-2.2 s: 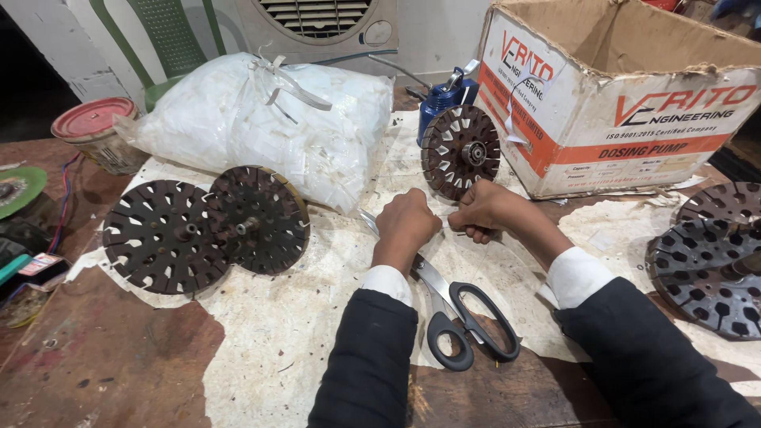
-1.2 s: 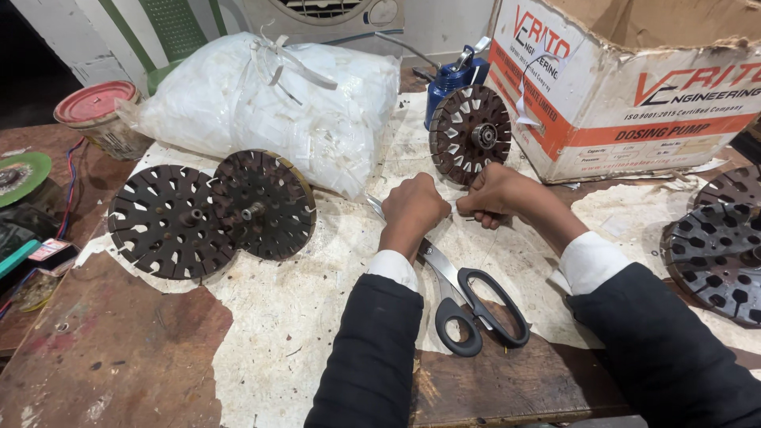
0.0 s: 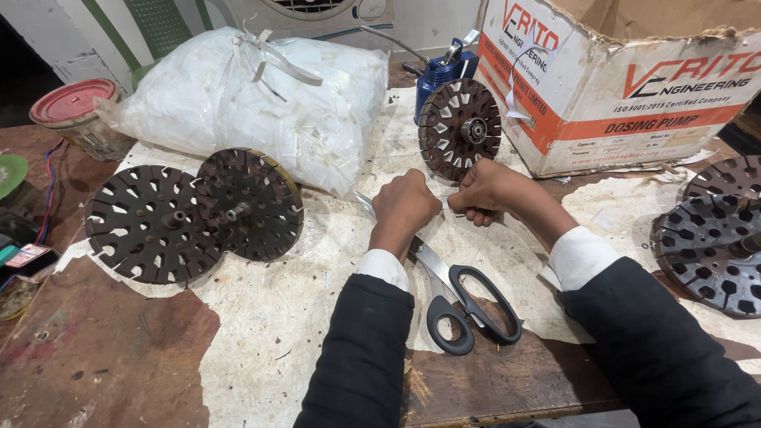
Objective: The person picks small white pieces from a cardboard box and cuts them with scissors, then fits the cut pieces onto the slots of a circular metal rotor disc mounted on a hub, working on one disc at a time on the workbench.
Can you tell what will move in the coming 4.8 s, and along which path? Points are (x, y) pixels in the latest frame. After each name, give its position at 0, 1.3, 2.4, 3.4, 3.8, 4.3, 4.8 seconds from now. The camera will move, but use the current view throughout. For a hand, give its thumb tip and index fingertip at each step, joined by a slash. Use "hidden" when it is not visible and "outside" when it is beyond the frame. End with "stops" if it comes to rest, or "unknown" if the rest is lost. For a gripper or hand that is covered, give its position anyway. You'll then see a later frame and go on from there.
black-handled scissors: (442, 273) (442, 274) (475, 153) (464, 183) (456, 173) (446, 188) (449, 176)
left hand: (434, 204)/(420, 191) (427, 200)/(423, 192) (403, 201)/(400, 193) (410, 209)/(394, 202) (378, 196)/(378, 191) (342, 171)/(340, 182) (348, 164)/(340, 173)
right hand: (451, 206)/(466, 210) (430, 249)/(447, 241) (493, 131)/(493, 128) (474, 191)/(475, 189) (459, 182)/(464, 177) (445, 203)/(452, 198) (452, 192)/(457, 191)

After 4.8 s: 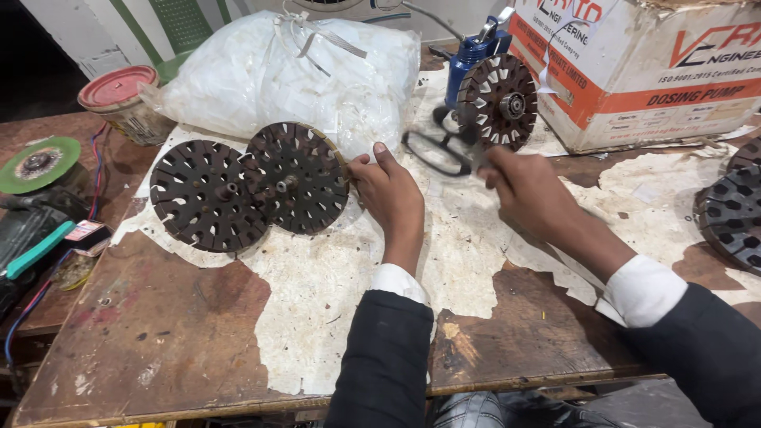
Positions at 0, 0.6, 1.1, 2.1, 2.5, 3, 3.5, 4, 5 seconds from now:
black-handled scissors: (479, 158) (476, 173) (471, 173) (475, 168) (470, 168) (476, 164) (480, 137) (458, 172) (453, 173)
left hand: (380, 145)/(370, 156) (369, 144)/(375, 158) (372, 142)/(375, 156) (373, 144)/(374, 155) (367, 143)/(376, 157) (383, 146)/(372, 156) (383, 161)/(372, 154) (381, 154)/(377, 156) (349, 150)/(368, 151)
right hand: (485, 171)/(489, 170) (475, 184)/(488, 174) (470, 185)/(486, 181) (477, 182)/(492, 176) (470, 183)/(484, 178) (479, 178)/(497, 177) (478, 154)/(493, 151) (461, 186)/(472, 179) (461, 180)/(468, 182)

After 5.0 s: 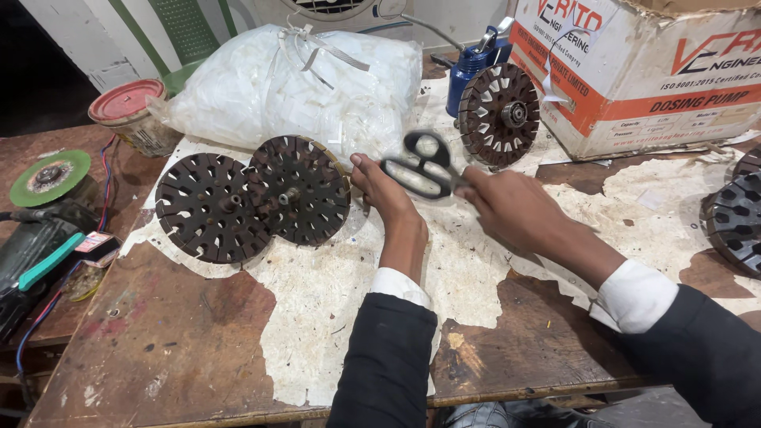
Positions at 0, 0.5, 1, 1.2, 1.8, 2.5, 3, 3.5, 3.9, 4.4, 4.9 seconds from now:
black-handled scissors: (457, 181) (519, 115) (503, 135) (484, 150) (479, 145) (501, 130) (480, 149) (477, 183) (469, 175) (478, 188) (478, 188)
left hand: (353, 159)/(371, 160) (355, 159)/(366, 157) (434, 186)/(422, 164) (429, 190)/(433, 182) (420, 214)/(427, 179) (429, 212)/(430, 179) (426, 208)/(427, 178) (437, 194)/(430, 187) (431, 200)/(422, 182) (468, 173)/(469, 164) (460, 162)/(463, 165)
right hand: (464, 188)/(472, 189) (511, 131)/(523, 138) (503, 160)/(512, 147) (498, 168)/(496, 172) (486, 175)/(493, 170) (495, 160)/(503, 167) (487, 175)/(500, 177) (483, 200)/(503, 194) (464, 210)/(457, 191) (485, 172)/(477, 164) (483, 176)/(477, 168)

